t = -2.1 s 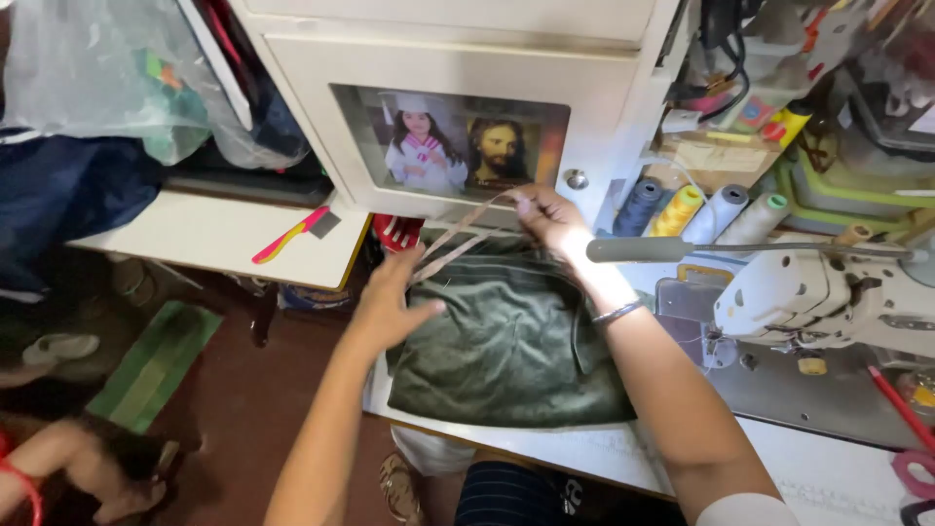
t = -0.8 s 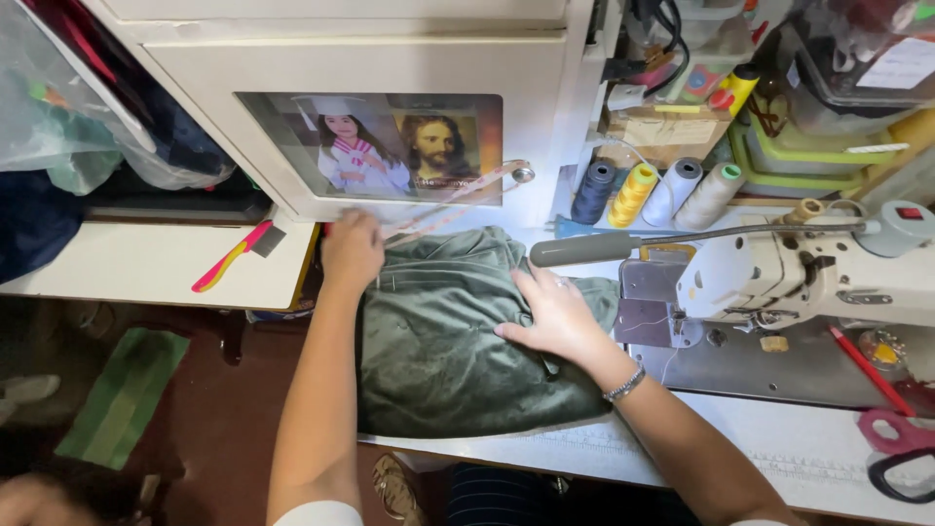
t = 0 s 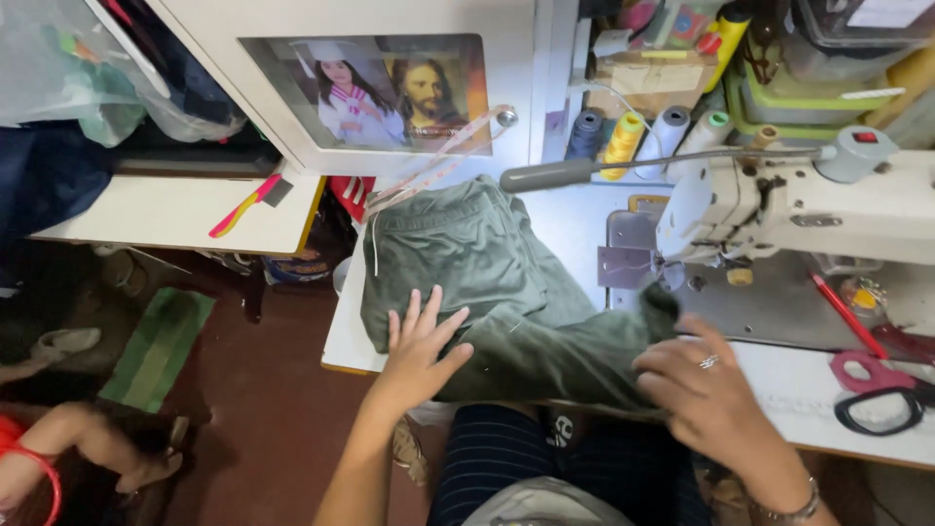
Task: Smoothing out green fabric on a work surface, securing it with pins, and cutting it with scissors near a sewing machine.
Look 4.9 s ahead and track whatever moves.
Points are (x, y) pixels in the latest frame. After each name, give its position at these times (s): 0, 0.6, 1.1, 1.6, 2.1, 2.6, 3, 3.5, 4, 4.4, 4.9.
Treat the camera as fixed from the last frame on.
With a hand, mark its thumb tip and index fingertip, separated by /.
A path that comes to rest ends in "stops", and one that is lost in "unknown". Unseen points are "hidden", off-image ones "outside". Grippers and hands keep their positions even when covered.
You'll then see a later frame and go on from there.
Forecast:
green velvet shorts: (489, 300) (511, 308) (516, 299) (505, 301) (504, 300) (511, 302) (502, 297) (509, 304) (505, 314) (485, 321) (472, 314)
left hand: (470, 345)/(467, 311) (467, 271)/(465, 238) (538, 356)/(530, 351) (509, 432)/(511, 425) (645, 420)/(629, 410) (533, 356)/(536, 349) (548, 380)/(554, 371) (547, 430)/(553, 428) (533, 395)/(520, 350) (330, 392)/(319, 360) (426, 344)/(378, 293)
right hand: (664, 387)/(643, 384) (661, 430)/(632, 404) (656, 431)/(639, 409) (676, 401)/(661, 388) (660, 347)/(641, 346) (645, 332)/(634, 323) (655, 322)/(640, 321) (673, 352)/(682, 340) (512, 499)/(480, 471) (599, 317)/(599, 299) (506, 272)/(527, 242)

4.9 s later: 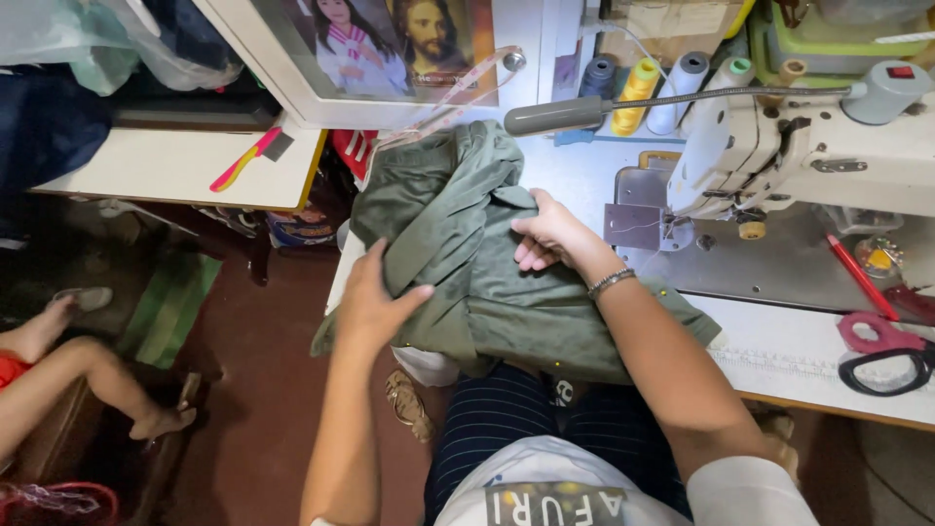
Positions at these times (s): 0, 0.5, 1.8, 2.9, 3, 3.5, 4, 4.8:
green velvet shorts: (475, 263) (476, 207) (507, 219) (487, 241) (501, 238) stops
left hand: (428, 291)/(381, 241) (328, 173)/(320, 135) (409, 253)/(400, 214) (293, 241)/(281, 238) (313, 239)/(290, 230) (578, 332)/(578, 286) (575, 334)/(577, 289) (616, 392)/(652, 337)
right hand: (511, 224)/(533, 195) (599, 140)/(613, 130) (700, 351)/(655, 320) (672, 321)/(670, 300) (684, 310)/(680, 294) (655, 312)/(670, 311) (674, 313)/(659, 300) (690, 342)/(680, 327)

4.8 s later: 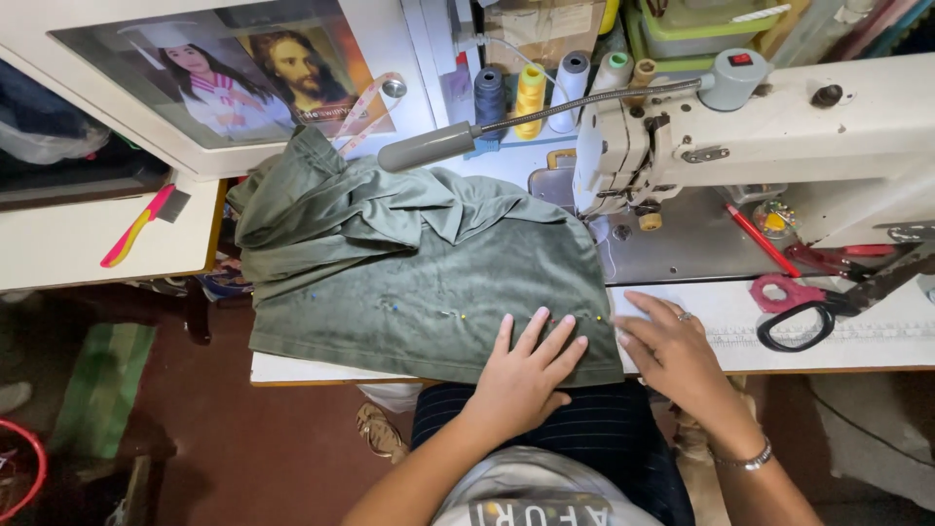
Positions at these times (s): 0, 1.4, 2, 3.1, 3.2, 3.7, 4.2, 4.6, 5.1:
green velvet shorts: (424, 263) (424, 263) (445, 251) (431, 256) (442, 268) (437, 266) (448, 255) (448, 254) (454, 258)
left hand: (564, 402)/(585, 342) (422, 373)/(399, 330) (303, 278)/(313, 261) (275, 360)/(257, 361) (274, 362)/(259, 363) (246, 357)/(244, 351) (252, 292)/(253, 298) (242, 296)/(246, 296) (288, 313)/(271, 299)
right hand: (623, 338)/(613, 324) (543, 366)/(532, 320) (536, 341)/(516, 291) (380, 312)/(356, 296) (370, 271)/(348, 248) (387, 243)/(365, 213) (469, 400)/(426, 353) (495, 409)/(457, 361) (567, 368)/(535, 321)

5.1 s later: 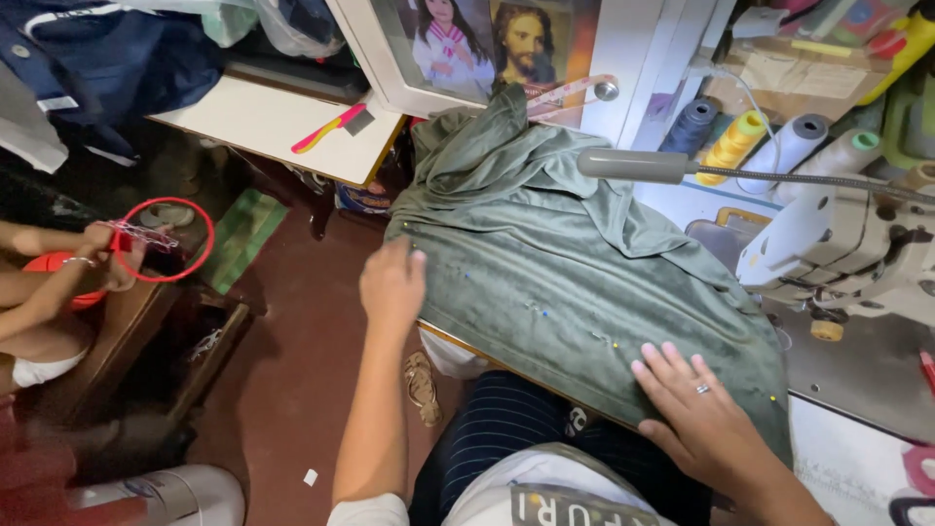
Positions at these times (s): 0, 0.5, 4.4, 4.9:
green velvet shorts: (577, 270) (556, 264) (582, 260) (582, 260)
left hand: (417, 255)/(406, 237) (361, 227)/(355, 232) (328, 326)/(353, 281) unknown
right hand: (645, 425)/(635, 367) (613, 415)/(616, 357) outside/(890, 507) unknown

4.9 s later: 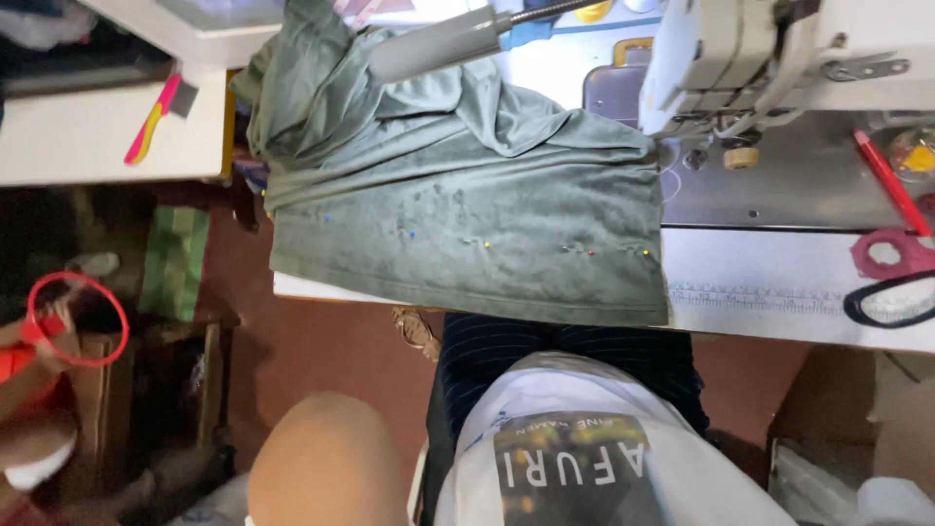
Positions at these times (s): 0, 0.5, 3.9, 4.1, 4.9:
green velvet shorts: (460, 190) (460, 190) (470, 193) (463, 192) (404, 205)
scissors with pink and black handles: (897, 278) (897, 278) hidden (630, 300) (593, 211)

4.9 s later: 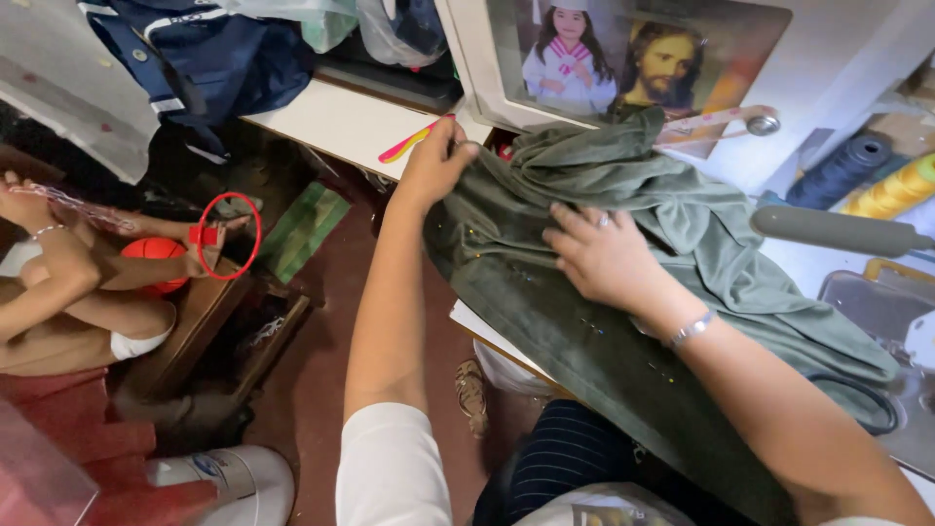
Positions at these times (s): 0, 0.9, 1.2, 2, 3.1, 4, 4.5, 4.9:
green velvet shorts: (628, 300) (651, 297) (639, 293) (648, 313) (648, 313) (644, 316) (605, 297) (645, 328)
scissors with pink and black handles: (840, 397) (840, 397) (712, 348) (748, 367) (788, 403) (780, 398) (756, 388) outside
left hand: (475, 149)/(463, 142) (458, 174)/(455, 151) (503, 221)/(497, 201) (715, 467)/(700, 419) outside/(837, 515) (472, 268)/(470, 262) (444, 237)/(438, 239) (660, 464)/(625, 452)
right hand: (561, 263)/(549, 236) (595, 234)/(574, 211) (706, 345)/(694, 333) (834, 434)/(828, 426) (877, 484)/(878, 469) (881, 466)/(887, 470) (819, 457)/(859, 458) outside

